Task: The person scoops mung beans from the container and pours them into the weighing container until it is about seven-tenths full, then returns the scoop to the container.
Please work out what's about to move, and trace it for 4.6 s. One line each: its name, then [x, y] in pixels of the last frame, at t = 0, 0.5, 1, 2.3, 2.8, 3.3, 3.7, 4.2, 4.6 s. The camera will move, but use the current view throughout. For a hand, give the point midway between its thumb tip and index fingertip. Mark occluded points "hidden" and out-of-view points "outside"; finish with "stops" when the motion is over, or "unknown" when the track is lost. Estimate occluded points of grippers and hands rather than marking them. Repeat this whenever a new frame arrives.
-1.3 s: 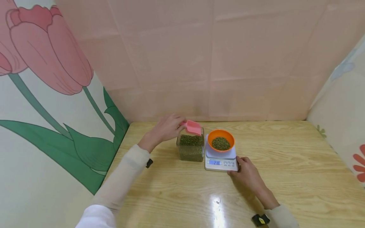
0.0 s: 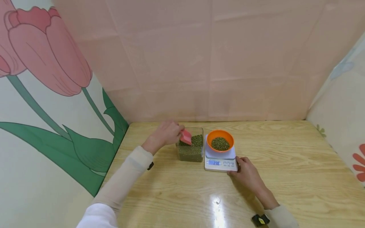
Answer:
left hand: [189, 134] [190, 136] [194, 138] [197, 138] [195, 136] [193, 134] [192, 135] [190, 134] [188, 133]

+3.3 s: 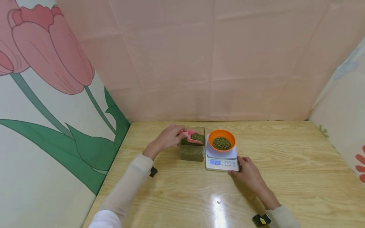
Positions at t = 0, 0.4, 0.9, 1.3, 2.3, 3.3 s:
pink plastic scoop: [194, 137] [193, 136] [192, 135] [191, 134] [197, 129] [209, 132]
left hand: [194, 134] [193, 134] [192, 134] [190, 132] [196, 127] [209, 129]

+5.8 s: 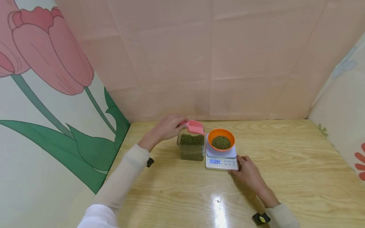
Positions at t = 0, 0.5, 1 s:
pink plastic scoop: [194, 127] [186, 132] [185, 135]
left hand: [195, 125] [187, 130] [186, 133]

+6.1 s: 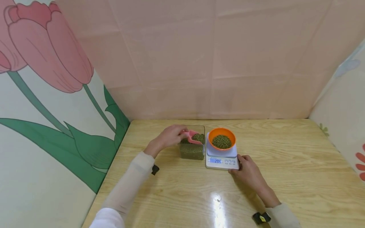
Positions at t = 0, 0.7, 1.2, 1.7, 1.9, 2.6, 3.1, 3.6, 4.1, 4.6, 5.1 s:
pink plastic scoop: [194, 137] [194, 136] [192, 133] [190, 131] [190, 131] [198, 129] [205, 128] [211, 128] stops
left hand: [196, 134] [194, 133] [191, 132] [189, 130] [189, 129] [197, 127] [204, 127] [210, 126] stops

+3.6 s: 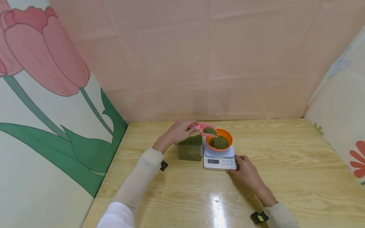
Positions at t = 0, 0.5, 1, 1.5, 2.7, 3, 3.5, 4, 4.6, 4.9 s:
pink plastic scoop: [207, 130] [209, 130] [208, 130] [207, 130] [192, 128] [188, 129] [184, 132] [183, 132] [183, 134] [184, 136]
left hand: [206, 128] [209, 128] [210, 128] [209, 128] [192, 126] [189, 126] [186, 129] [184, 129] [186, 132] [187, 136]

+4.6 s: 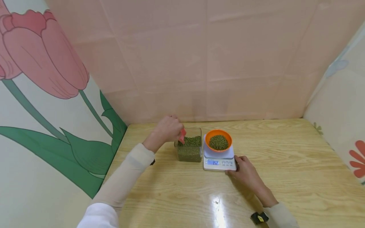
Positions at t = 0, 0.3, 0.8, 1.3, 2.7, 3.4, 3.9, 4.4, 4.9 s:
pink plastic scoop: [182, 135] [183, 137] [185, 138] [187, 139] [189, 139] stops
left hand: [185, 133] [187, 137] [187, 137] [192, 142] [193, 137] stops

